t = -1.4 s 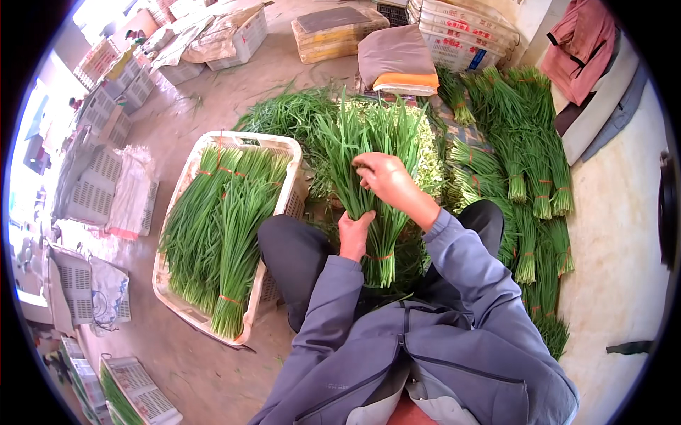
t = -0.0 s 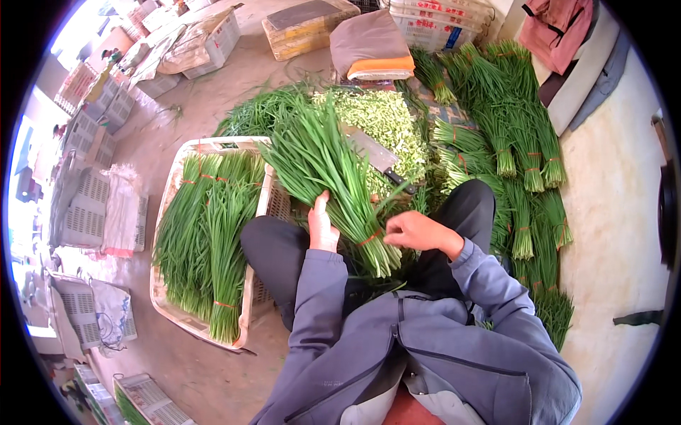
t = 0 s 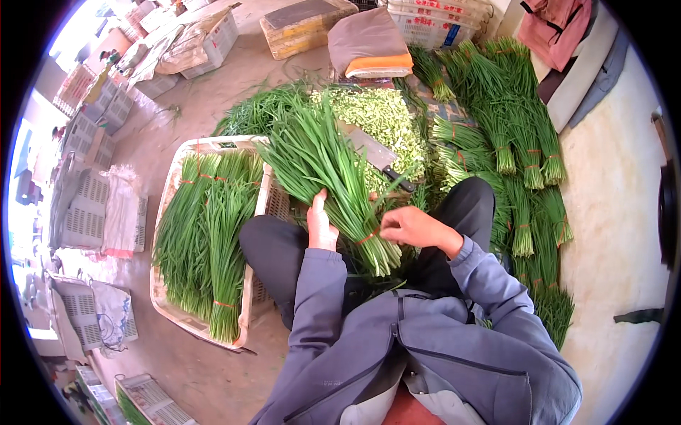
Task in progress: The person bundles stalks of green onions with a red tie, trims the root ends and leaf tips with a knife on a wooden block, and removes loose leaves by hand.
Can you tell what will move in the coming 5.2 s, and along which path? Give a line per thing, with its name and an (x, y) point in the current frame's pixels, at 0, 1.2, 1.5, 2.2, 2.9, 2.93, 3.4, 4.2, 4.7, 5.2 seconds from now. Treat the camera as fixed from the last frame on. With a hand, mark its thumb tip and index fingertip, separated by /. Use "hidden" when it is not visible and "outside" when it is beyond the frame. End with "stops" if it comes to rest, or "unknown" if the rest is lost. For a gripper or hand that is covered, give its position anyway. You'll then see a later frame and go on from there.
green onion bundle with red tie: (334, 184) (344, 185) (345, 184) (346, 183) (343, 183) (341, 183) (336, 184) (350, 186) (355, 183) (357, 185)
left hand: (322, 189)/(331, 182) (337, 193)/(334, 188) (342, 195)/(337, 189) (340, 196)/(336, 189) (339, 196)/(333, 190) (337, 197)/(332, 191) (332, 196)/(326, 192) (347, 199)/(343, 192) (353, 201)/(349, 194) (353, 202)/(349, 194)
right hand: (383, 237)/(387, 235) (360, 197)/(356, 179) (363, 202)/(366, 199) (361, 203)/(363, 192) (355, 208)/(357, 204) (354, 210)/(357, 207) (378, 258)/(370, 252) (365, 139)/(365, 145) (374, 123)/(370, 125) (351, 160)/(348, 156)

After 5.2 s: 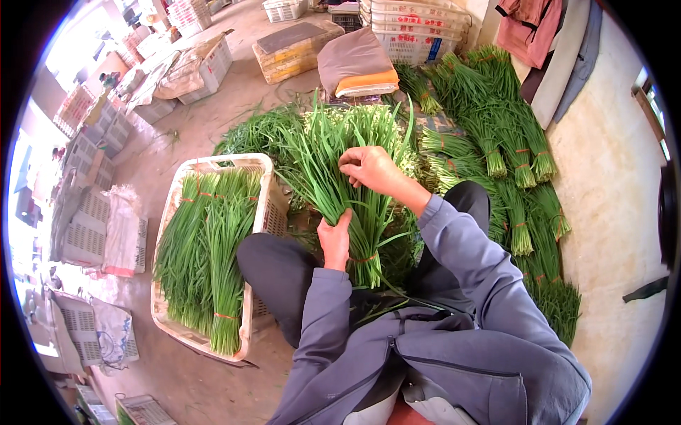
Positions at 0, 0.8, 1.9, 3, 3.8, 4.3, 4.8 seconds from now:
green onion bundle with red tie: (351, 193) (359, 194) (319, 195) (330, 204) stops
left hand: (348, 211)/(344, 204) (352, 212)/(348, 206) (312, 204)/(313, 199) (308, 207)/(323, 197) (306, 207)/(320, 197) (306, 206)/(326, 195) (312, 205)/(333, 196)
right hand: (344, 169)/(341, 166) (328, 134)/(321, 132) (367, 261)/(376, 218) (361, 204)/(362, 208) (376, 191)/(376, 196) (350, 193)/(349, 195) (354, 189)/(356, 194)

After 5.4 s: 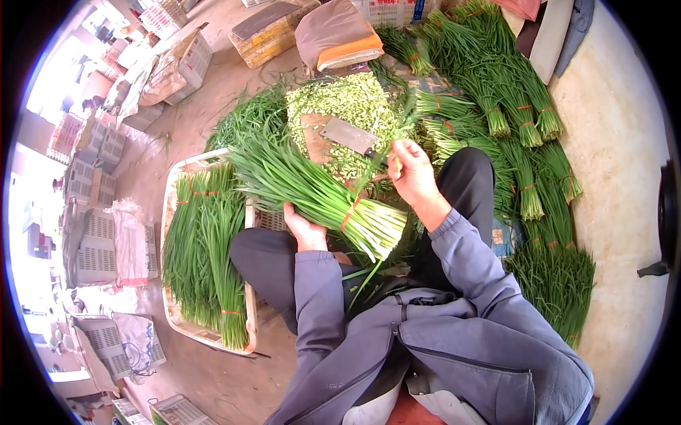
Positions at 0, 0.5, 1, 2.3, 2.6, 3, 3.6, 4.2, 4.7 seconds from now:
green onion bundle with red tie: (311, 191) (312, 192) (310, 193) (330, 183) (335, 182) (334, 174) (333, 177) (339, 173) (350, 175)
left hand: (287, 195)/(299, 178) (287, 197)/(300, 179) (287, 197)/(298, 180) (326, 197)/(323, 185) (330, 196)/(328, 183) (334, 195)/(328, 182) (330, 195)/(330, 184) (339, 195)/(335, 182) (346, 197)/(340, 183)
right hand: (400, 140)/(399, 144) (352, 205)/(352, 195) (360, 193)/(360, 192) (351, 190)/(353, 168) (356, 180)/(362, 163) (337, 176)/(335, 168) (350, 178)/(348, 179) (332, 158)/(331, 161) (302, 140)/(301, 142)

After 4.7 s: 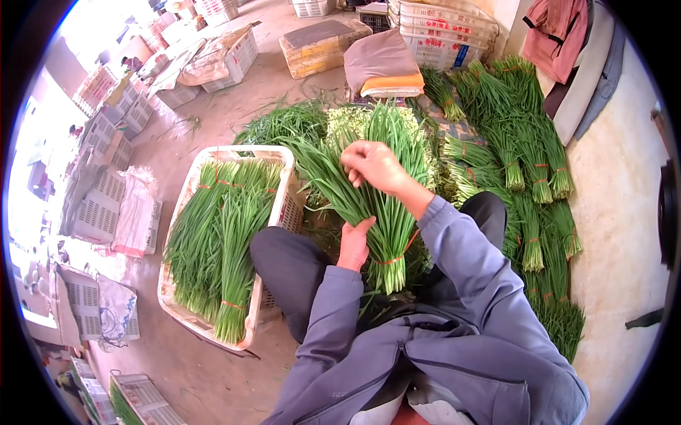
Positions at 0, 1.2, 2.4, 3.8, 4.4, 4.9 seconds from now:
green onion bundle with red tie: (378, 200) (363, 205) (367, 204) (369, 202) (368, 202) (375, 202)
left hand: (371, 220)/(367, 206) (348, 214)/(345, 204) (357, 216)/(352, 207) (356, 215)/(352, 205) (361, 217)/(356, 207) (367, 219)/(363, 208)
right hand: (348, 157)/(346, 159) (392, 202)/(386, 196) (386, 203)/(394, 189) (380, 178)/(377, 173) (390, 179)/(390, 181) (362, 185)/(358, 176)

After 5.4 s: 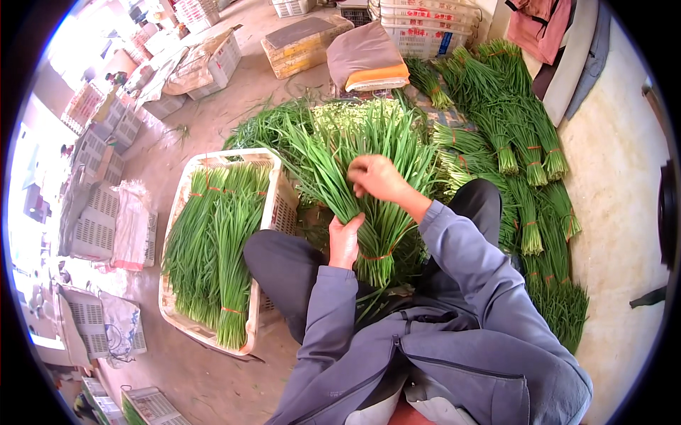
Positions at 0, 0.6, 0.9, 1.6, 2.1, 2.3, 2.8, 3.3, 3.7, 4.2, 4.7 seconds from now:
green onion bundle with red tie: (369, 199) (371, 199) (370, 200) (346, 193) (341, 201) (342, 203) (349, 184) (360, 182) (393, 163) (196, 204) (237, 262)
right hand: (351, 176)/(349, 177) (347, 165)/(344, 158) (351, 162)/(350, 163) (411, 242)/(413, 228) (361, 221)/(365, 197) (359, 226)/(363, 195) (380, 201)/(374, 188) (383, 228)/(379, 201) (415, 168)/(395, 169) (197, 225)/(194, 218) (377, 224)/(358, 212)

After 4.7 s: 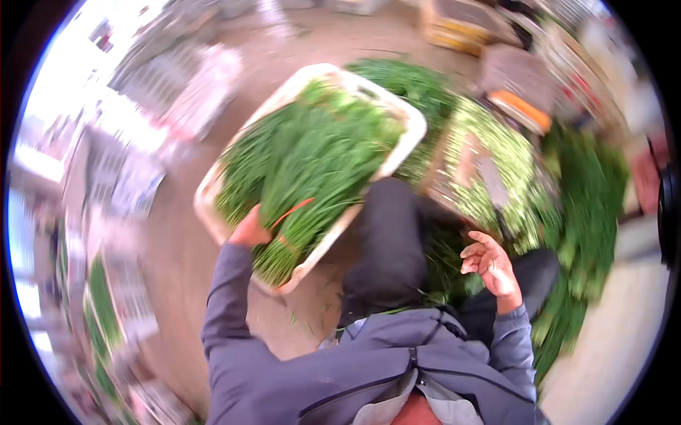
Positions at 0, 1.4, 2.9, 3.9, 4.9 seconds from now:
green onion bundle with red tie: (303, 191) (334, 155) (311, 160) stops
green onion bundle with red tie: hidden (542, 279) (461, 185) (447, 173) (448, 173)
cleaver with black handle: (494, 189) (494, 189) (520, 202) (486, 191) (464, 161)
left hand: (279, 231)/(275, 202) (359, 174)/(342, 140) (461, 200)/(468, 156) (469, 185)/(465, 157) (467, 191)/(470, 165)
right hand: (493, 263)/(475, 235) (557, 285)/(551, 275) (524, 230)/(530, 218) (497, 220)/(502, 219) (482, 185)/(480, 182)

